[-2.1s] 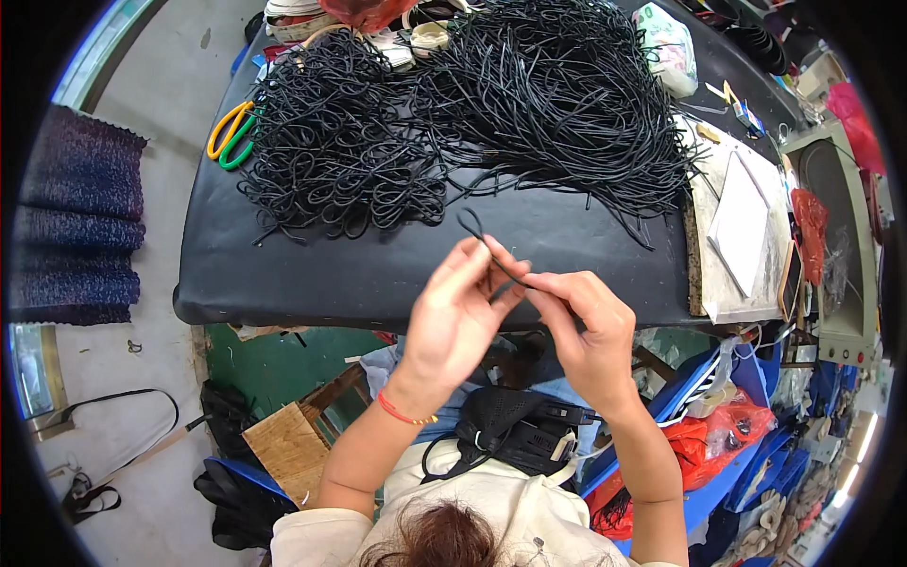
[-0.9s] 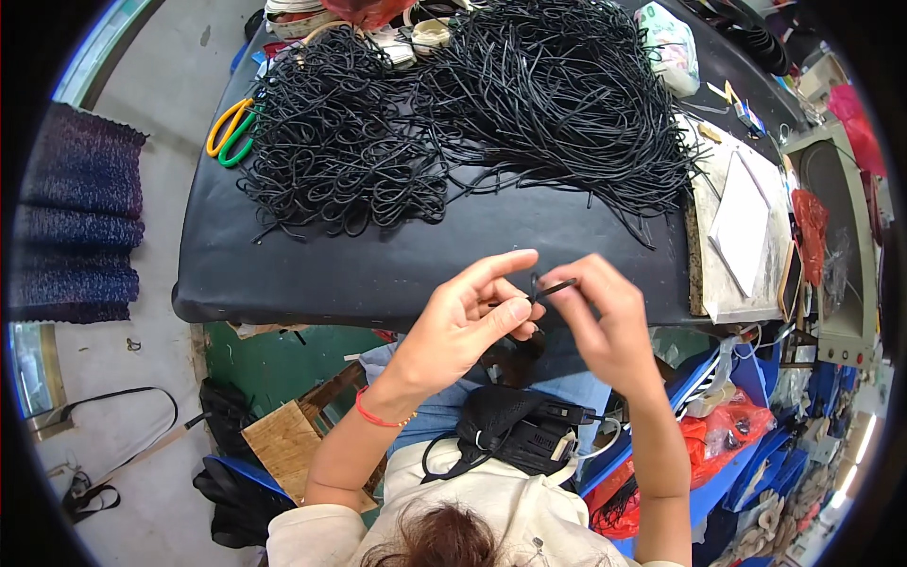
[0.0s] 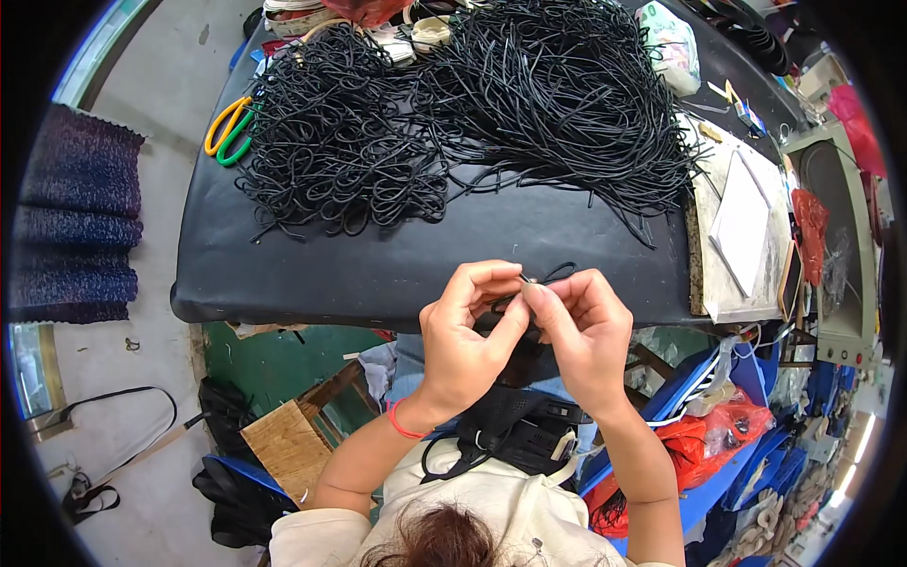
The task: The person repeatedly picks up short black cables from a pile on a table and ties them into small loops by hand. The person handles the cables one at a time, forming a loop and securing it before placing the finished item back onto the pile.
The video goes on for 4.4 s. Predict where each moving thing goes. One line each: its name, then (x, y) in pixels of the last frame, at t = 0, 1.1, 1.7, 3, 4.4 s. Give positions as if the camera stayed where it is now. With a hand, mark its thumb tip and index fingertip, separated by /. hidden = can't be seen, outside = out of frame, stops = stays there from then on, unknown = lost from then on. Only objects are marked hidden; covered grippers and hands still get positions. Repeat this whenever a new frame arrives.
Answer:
short black cable: (533, 282) (545, 310) (540, 308) (535, 282) (553, 299)
left hand: (524, 298)/(514, 268) (543, 321)/(547, 325) (529, 329)/(541, 316) (528, 286)/(535, 271) (541, 304)/(548, 296)
right hand: (535, 289)/(547, 295) (554, 278)/(553, 291) (560, 276)/(549, 297) (544, 309)/(540, 286) (569, 297)/(563, 296)

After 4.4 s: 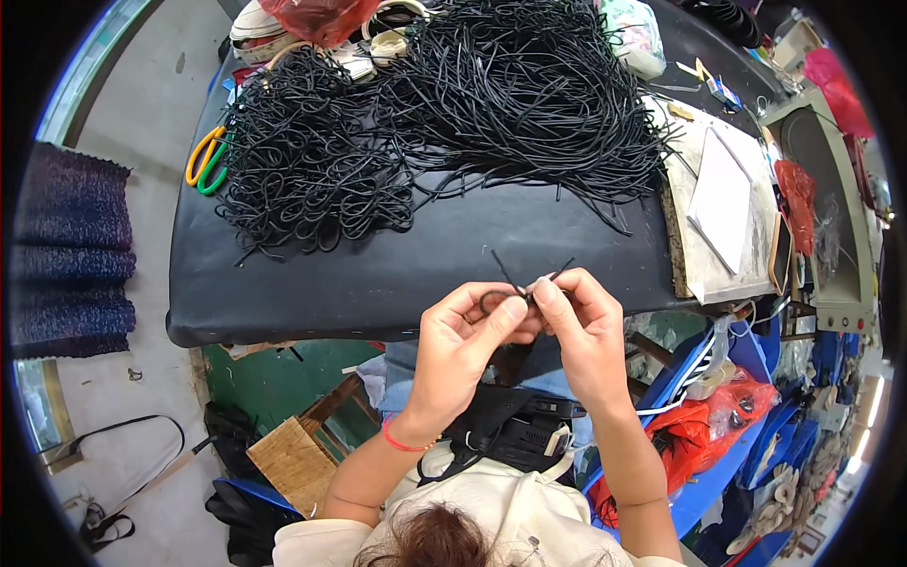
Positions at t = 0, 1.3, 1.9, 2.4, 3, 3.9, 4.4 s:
short black cable: (526, 296) (523, 321) (520, 320) (510, 293) hidden hidden hidden
short black cable: hidden hidden hidden hidden hidden (530, 248) (481, 239)
left hand: (513, 302)/(520, 294) (525, 336)/(523, 338) (511, 334)/(522, 325) (480, 278)/(503, 276) (336, 163)/(317, 140) (506, 269)/(513, 248) (484, 265)/(499, 261)
right hand: (541, 293)/(536, 292) (527, 308)/(532, 317) (535, 300)/(532, 316) (593, 271)/(527, 294) (541, 169)/(543, 159) (561, 266)/(544, 233) (523, 253)/(519, 232)

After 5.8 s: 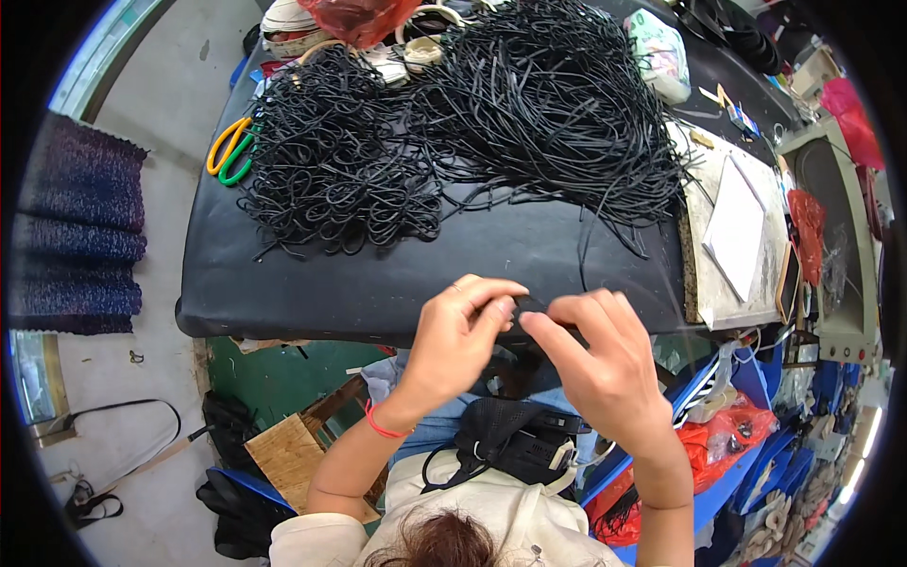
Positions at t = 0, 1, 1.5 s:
short black cable: (522, 299) (522, 296) (511, 323)
left hand: (509, 301)/(520, 294) (512, 308)/(515, 290) (520, 333)/(526, 318)
right hand: (560, 320)/(551, 298) (532, 314)/(538, 306) (529, 317)/(530, 304)

